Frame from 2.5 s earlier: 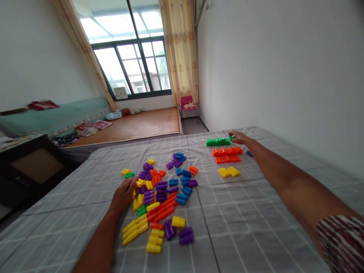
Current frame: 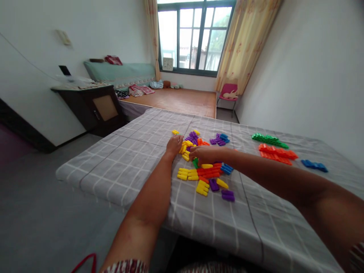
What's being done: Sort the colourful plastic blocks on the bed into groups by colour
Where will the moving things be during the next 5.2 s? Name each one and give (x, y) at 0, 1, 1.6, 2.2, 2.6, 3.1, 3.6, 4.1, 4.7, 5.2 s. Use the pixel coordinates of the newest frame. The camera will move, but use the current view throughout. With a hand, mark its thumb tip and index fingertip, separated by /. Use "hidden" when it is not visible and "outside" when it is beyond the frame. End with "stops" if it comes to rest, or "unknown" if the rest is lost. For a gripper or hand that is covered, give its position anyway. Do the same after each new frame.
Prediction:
green plastic block: (196, 162) (220, 150) (287, 142) (284, 143) (284, 143) (284, 143) hidden hidden hidden hidden
green plastic block: (178, 135) (178, 135) (178, 135) (178, 135) (178, 135) (182, 133) (268, 124) (281, 140) (286, 139) hidden
left hand: (182, 137)/(184, 141) (183, 138)/(184, 141) (183, 139)/(181, 140) (180, 137)/(181, 137) (173, 137)/(175, 133) (173, 137)/(175, 133) (176, 138)/(177, 136) (176, 138)/(176, 137) (177, 139)/(178, 137) (196, 144)/(197, 143)
right hand: (199, 161)/(192, 162) (219, 148)/(215, 144) (287, 145)/(284, 140) unknown

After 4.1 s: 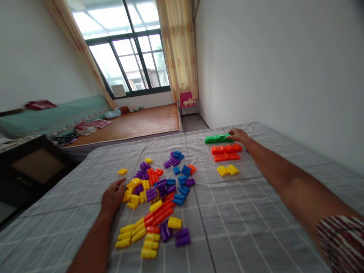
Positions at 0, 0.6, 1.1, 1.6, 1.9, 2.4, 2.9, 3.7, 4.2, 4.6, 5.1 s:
purple plastic block: (151, 195) (151, 195) (151, 195) (155, 193) (157, 192) (162, 191) (194, 160) (268, 166) (271, 166) (269, 168) (269, 168)
left hand: (123, 183)/(125, 180) (125, 183)/(129, 179) (144, 183)/(147, 179) (150, 184)/(155, 183) (162, 193)/(164, 184) (160, 193)/(165, 186) (145, 185)/(149, 178) (126, 185)/(130, 179) (127, 188)/(132, 182) (139, 187)/(144, 182) (143, 190)/(147, 185)
right hand: (228, 138)/(229, 135) (230, 138)/(230, 140) (197, 177)/(197, 171) (182, 175)/(180, 171) (186, 173)/(183, 171) (164, 195)/(163, 189) (199, 167)/(195, 158) (279, 168)/(268, 159) (270, 170)/(261, 163) (215, 168)/(208, 164) (163, 171)/(161, 169)

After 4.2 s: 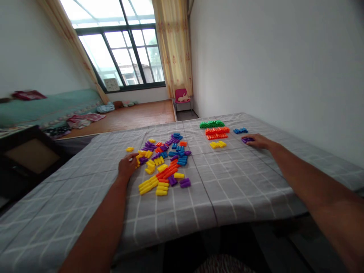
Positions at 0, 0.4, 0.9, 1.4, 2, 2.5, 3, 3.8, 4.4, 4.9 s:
purple plastic block: hidden hidden (164, 149) (184, 141) (189, 147) (189, 149) (242, 127) (259, 139) stops
left hand: (135, 158)/(138, 156) (146, 157)/(148, 155) (149, 159)/(152, 157) (151, 160)/(151, 165) (145, 157)/(147, 159) (143, 157)/(145, 158) (142, 157)/(143, 157) (141, 155)/(141, 154) (145, 154)/(147, 151) (181, 163)/(183, 158)
right hand: (247, 144)/(241, 140) (206, 141)/(201, 139) (164, 147)/(163, 146) (184, 146)/(182, 143) (193, 147)/(188, 144) (191, 152)/(188, 147) (240, 131)/(239, 126) (262, 137)/(259, 131) (211, 146)/(207, 145) (194, 158)/(187, 156)

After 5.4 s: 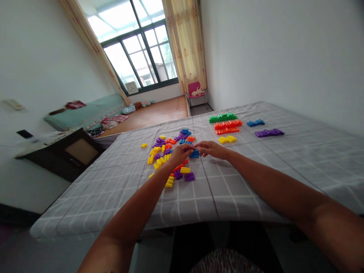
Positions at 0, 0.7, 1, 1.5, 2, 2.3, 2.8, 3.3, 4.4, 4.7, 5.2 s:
blue plastic block: (195, 152) (201, 156) (204, 157) (224, 128) (265, 117) (268, 113) (209, 136) (182, 138) (260, 116) stops
blue plastic block: (194, 156) (198, 159) (203, 161) (191, 154) stops
blue plastic block: hidden (186, 147) (186, 149) (213, 136) (245, 122) (246, 127) (203, 145) (163, 151) (249, 116) (249, 119) (250, 120)
left hand: (193, 152)/(195, 151) (184, 150)/(189, 146) (184, 152)/(189, 147) (194, 136)/(191, 135) (243, 126)/(245, 118) (243, 131)/(248, 122) (202, 150)/(202, 139) (173, 155)/(170, 147) (249, 119)/(246, 116) (249, 123)/(247, 119) (250, 126)/(249, 118)
right hand: (199, 150)/(195, 149) (202, 161)/(196, 154) (205, 165)/(199, 157) (228, 132)/(223, 129) (265, 120)/(263, 115) (266, 116)/(264, 112) (214, 144)/(206, 136) (182, 143)/(182, 136) (258, 120)/(257, 116) (257, 122)/(256, 117) (259, 124)/(253, 118)

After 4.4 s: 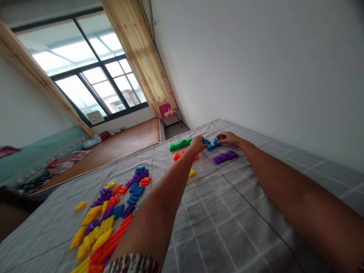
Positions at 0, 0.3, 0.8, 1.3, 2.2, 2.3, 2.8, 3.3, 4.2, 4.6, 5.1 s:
blue plastic block: (206, 142) (208, 144) (210, 144) (210, 144) (210, 149) (210, 149) (210, 149) hidden hidden hidden hidden
blue plastic block: hidden hidden hidden hidden (140, 174) (140, 174) (140, 174) (148, 169) (157, 183) stops
blue plastic block: hidden hidden hidden hidden (124, 212) (124, 212) (124, 212) (124, 212) (120, 217) (124, 209) (129, 199)
left hand: (207, 146)/(205, 142) (209, 148)/(207, 144) (211, 151)/(209, 143) (211, 150)/(209, 144) (78, 221)/(85, 212) (75, 228)/(83, 218) (121, 219)/(126, 210) (113, 209)/(120, 202) (114, 221)/(121, 213) (118, 208)/(120, 205) (130, 206)/(130, 197)

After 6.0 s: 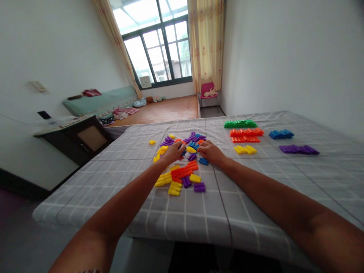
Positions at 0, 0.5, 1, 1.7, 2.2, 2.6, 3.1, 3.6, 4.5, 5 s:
blue plastic block: (204, 150) (208, 149) (212, 148) (232, 131) (294, 131) (290, 131) (288, 130) (289, 132) hidden hidden
blue plastic block: (186, 151) (184, 153) (185, 152) (192, 140) (256, 127) (280, 125) (280, 127) (283, 127) hidden hidden
yellow plastic block: (191, 150) (197, 150) (201, 151) stops
left hand: (187, 146)/(184, 151) (186, 146)/(182, 151) (186, 156)/(188, 149) (192, 145)/(192, 141) (256, 132)/(254, 126) (279, 129)/(278, 123) (281, 131)/(276, 125) (279, 127)/(273, 121) (160, 150)/(163, 148) (189, 156)/(194, 150)
right hand: (200, 151)/(197, 152) (198, 153)/(196, 151) (212, 158)/(204, 142) (239, 136)/(233, 130) (298, 134)/(292, 128) (294, 135)/(284, 128) (293, 135)/(284, 129) (302, 134)/(293, 127) (222, 140)/(219, 136) (201, 152)/(198, 148)

